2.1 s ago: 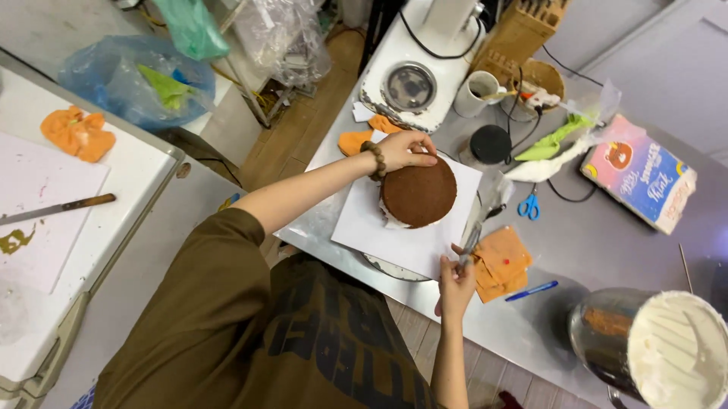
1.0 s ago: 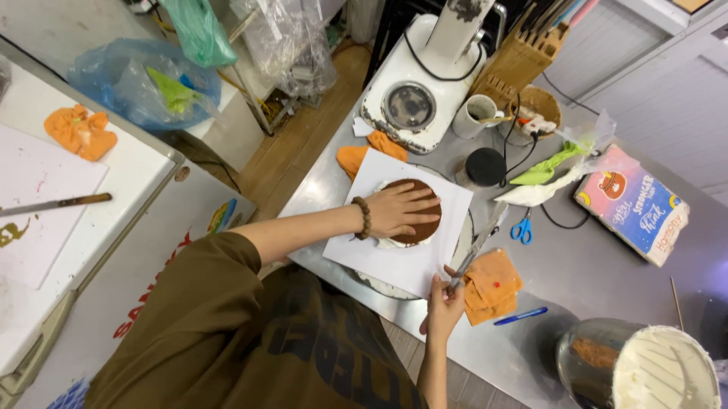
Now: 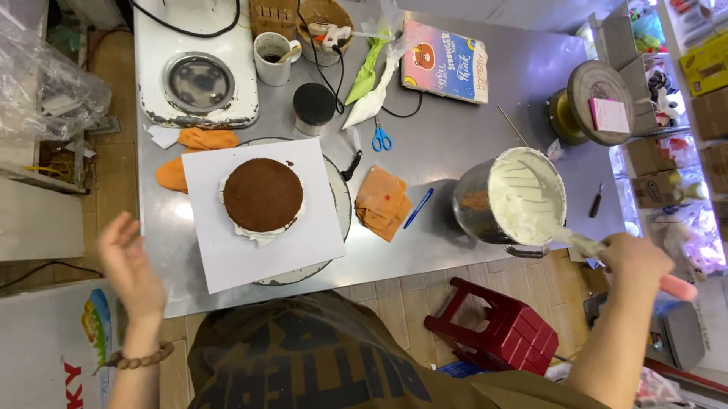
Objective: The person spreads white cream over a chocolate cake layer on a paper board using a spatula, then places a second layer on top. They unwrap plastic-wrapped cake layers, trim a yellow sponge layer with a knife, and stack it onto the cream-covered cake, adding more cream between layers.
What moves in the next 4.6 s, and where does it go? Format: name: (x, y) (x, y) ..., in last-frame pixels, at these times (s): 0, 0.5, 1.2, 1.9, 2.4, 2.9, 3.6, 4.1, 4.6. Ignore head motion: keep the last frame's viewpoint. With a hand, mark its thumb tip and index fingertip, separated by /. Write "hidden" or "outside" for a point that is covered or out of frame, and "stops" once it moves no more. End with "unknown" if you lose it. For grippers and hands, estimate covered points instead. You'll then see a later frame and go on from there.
pink-handled icing spatula: (603, 252) (540, 245) (319, 222) (313, 210) (335, 206) (311, 215) (318, 254) (208, 281) (63, 317)
square white cake board: (264, 216) (271, 209) (272, 208) (275, 208) (275, 206) (275, 205) (275, 201) (242, 177) hidden
left hand: (147, 242)/(129, 219) (218, 241)/(192, 227) (221, 241)/(211, 229) (224, 243)/(215, 231) (224, 244)/(213, 232) (223, 242)/(216, 232) (220, 242)/(215, 230) (143, 293)/(135, 284) outside
right hand: (600, 254)/(604, 254) (549, 267)/(549, 257) (345, 234)/(332, 220) (352, 222)/(343, 210) (355, 240)/(353, 231) (342, 241)/(341, 229) (346, 270)/(340, 259) (268, 229)/(264, 242) (94, 365)/(103, 372)

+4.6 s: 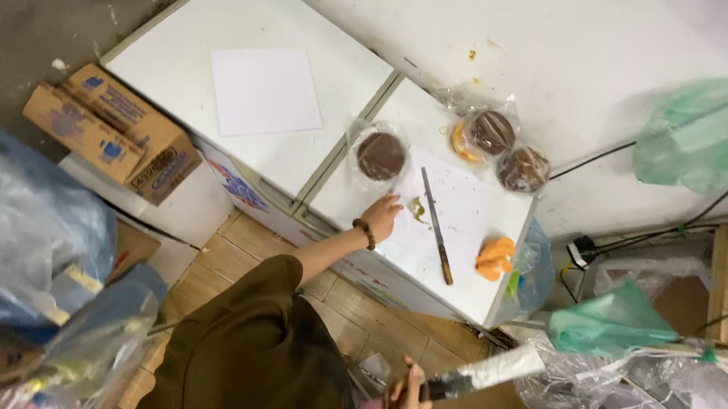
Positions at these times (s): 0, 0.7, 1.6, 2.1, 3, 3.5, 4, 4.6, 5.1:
pink-handled icing spatula: (461, 379) (441, 283) (494, 298) (496, 229) (482, 266) (492, 258) (481, 289) (483, 274) (494, 309)
plastic-wrapped chocolate cake layer: (491, 132) (491, 132) (450, 89) (445, 133) (439, 225) (412, 143) (379, 107) stops
yellow sponge layer: (466, 141) (466, 141) (466, 141) (466, 141) (466, 141) (466, 141) (445, 155) (446, 175) (437, 276)
clear plastic bag: (458, 132) (458, 132) (458, 132) (458, 132) (458, 132) (458, 132) (449, 140) (456, 164) (446, 266)
left hand: (388, 212)/(401, 204) (423, 144)/(417, 103) (440, 88)/(437, 89) (404, 125)/(422, 129) (416, 164)/(422, 154) (415, 129)/(409, 122) (445, 176)/(464, 153) (439, 164)/(440, 155) (428, 262)/(437, 246)
right hand: (412, 360)/(400, 351) (409, 278)/(398, 274) (458, 300)/(445, 296) (453, 221)/(461, 211) (446, 248)/(451, 249) (454, 244)/(467, 240) (450, 275)/(459, 273) (448, 261)/(459, 256) (451, 300)/(462, 293)

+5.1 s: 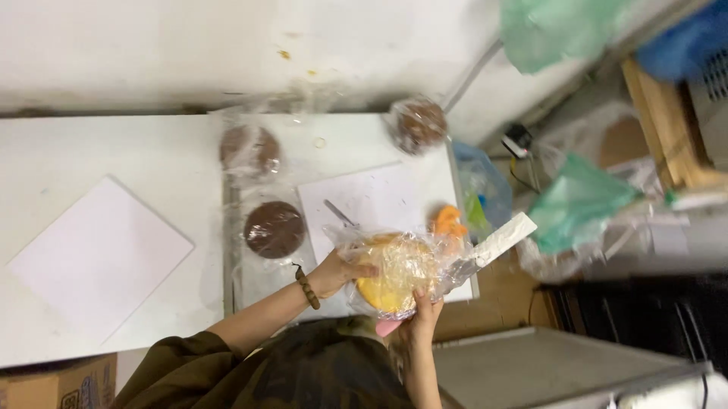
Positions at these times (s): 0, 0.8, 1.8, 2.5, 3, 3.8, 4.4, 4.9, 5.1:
pink-handled icing spatula: (461, 270) (554, 364) (401, 306) (440, 397) outside hidden hidden hidden hidden
yellow sponge layer: (396, 273) (510, 343) (359, 362) outside outside outside outside outside outside
clear plastic bag: (394, 266) (541, 361) (349, 355) outside outside outside outside outside outside
left hand: (377, 271)/(380, 245) (491, 324)/(494, 272) (327, 349)/(351, 293) (347, 384)/(349, 383) outside outside outside outside outside
right hand: (419, 289)/(429, 270) (540, 395)/(521, 349) (400, 303)/(393, 287) (383, 369)/(372, 350) outside outside outside outside outside/(432, 398)

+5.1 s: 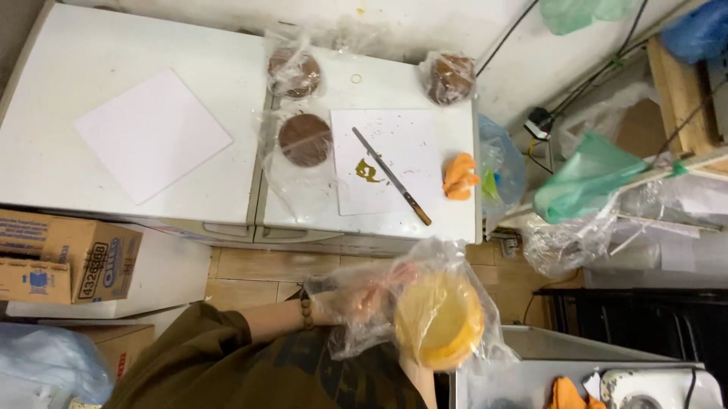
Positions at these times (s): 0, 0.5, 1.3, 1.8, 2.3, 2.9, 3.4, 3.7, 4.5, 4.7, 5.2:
yellow sponge layer: (438, 320) (398, 274) (286, 254) (373, 130) (389, 203) (399, 196) (396, 196) (396, 194) (400, 198) (400, 198) (394, 191)
clear plastic bag: (412, 309) (373, 251) (396, 110) (396, 110) (396, 110) (396, 110) (396, 110) (396, 110) (393, 172) (386, 172) (373, 172)
long wooden-handled knife: (391, 176) (391, 176) (391, 176) (399, 222) (492, 227) (428, 193) (428, 195) (430, 190) (417, 266) (416, 268) (413, 225)
left hand: (397, 317)/(413, 282) (403, 316)/(422, 262) (272, 246)/(277, 232) (357, 117)/(358, 104) (388, 186)/(386, 177) (404, 203)/(401, 172) (391, 229)/(401, 179) (396, 203)/(386, 163) (436, 197)/(442, 196) (436, 184)/(438, 181) (414, 203)/(418, 174)
right hand: (437, 323)/(426, 305) (413, 257)/(401, 252) (396, 191)/(393, 187) (437, 256)/(435, 244) (465, 284)/(460, 277) (426, 218)/(427, 211) (418, 225)/(428, 215) (420, 226)/(433, 215) (412, 306)/(403, 312) (408, 305)/(402, 316) (405, 257)/(398, 264)

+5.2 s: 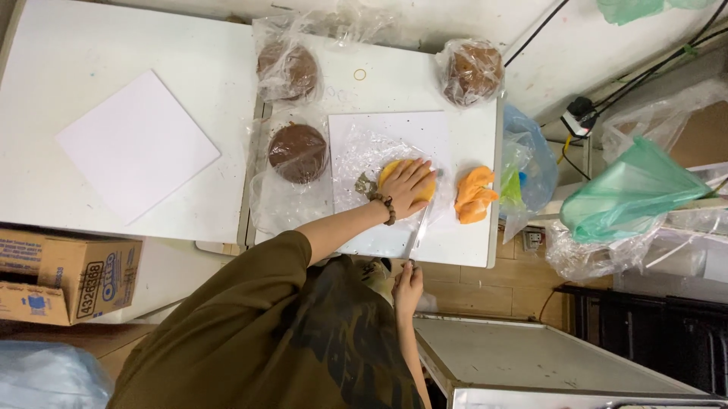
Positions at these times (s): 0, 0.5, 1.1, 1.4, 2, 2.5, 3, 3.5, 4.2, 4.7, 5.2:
yellow sponge layer: (406, 185) (407, 183) (407, 180) (409, 183) (403, 181) (404, 183) (404, 188) (401, 177) (397, 179) stops
long wooden-handled knife: (421, 231) (435, 193) (427, 209) (435, 186) (411, 208) (411, 208) (411, 223) (411, 194) (405, 189) (389, 223) (396, 183)
left hand: (426, 203)/(433, 171) (426, 202)/(433, 167) (428, 203)/(431, 162) (426, 210)/(433, 165) (426, 202)/(429, 160) (425, 188)/(423, 153) (419, 213)/(429, 176) (420, 202)/(428, 164) (417, 200)/(422, 165) (413, 197)/(423, 160) (410, 200)/(418, 169)
right hand: (410, 263)/(402, 268) (422, 229)/(412, 238) (413, 245)/(405, 255) (419, 221)/(413, 229) (402, 245)/(393, 252) (401, 242)/(394, 254) (404, 258)/(397, 269) (402, 231)/(397, 242) (404, 223)/(401, 234) (390, 245)/(384, 255) (401, 214)/(399, 224)

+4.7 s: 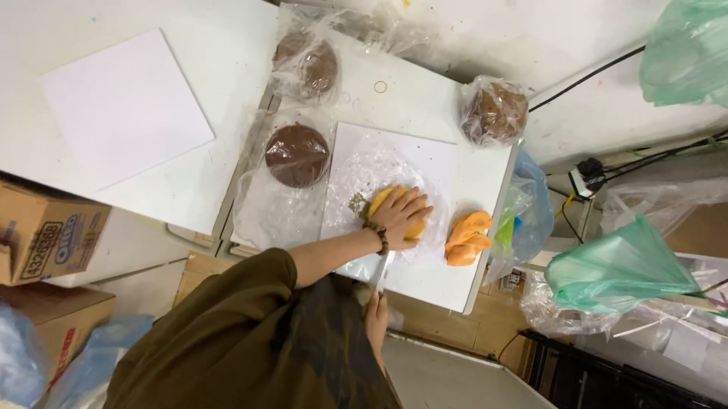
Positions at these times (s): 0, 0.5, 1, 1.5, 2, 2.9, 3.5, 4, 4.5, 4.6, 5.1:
yellow sponge layer: (397, 214) (396, 219) (393, 214) (394, 217) (395, 211) (396, 214) (401, 218) (410, 214) (389, 183) (389, 185) (407, 199)
long wooden-handled knife: (384, 261) (398, 221) (384, 259) (390, 222) (404, 255) (401, 261) (381, 305) (414, 308) (409, 272) (396, 272) (402, 303)
left hand: (414, 243)/(430, 207) (410, 245)/(423, 215) (410, 241)/(425, 210) (409, 243)/(422, 219) (408, 242)/(423, 220) (412, 246)/(430, 224) (397, 254)/(439, 223) (422, 236)/(437, 219) (381, 171)/(403, 161) (381, 181)/(409, 168) (411, 208)/(417, 180)
right hand: (382, 285)/(374, 293) (398, 255)/(394, 263) (384, 293)/(377, 301) (395, 261)/(394, 270) (413, 282)/(413, 293) (412, 288)/(413, 294) (397, 354)/(397, 366) (409, 355)/(403, 367) (393, 327)/(410, 307) (388, 332)/(406, 307) (387, 357)/(407, 331)

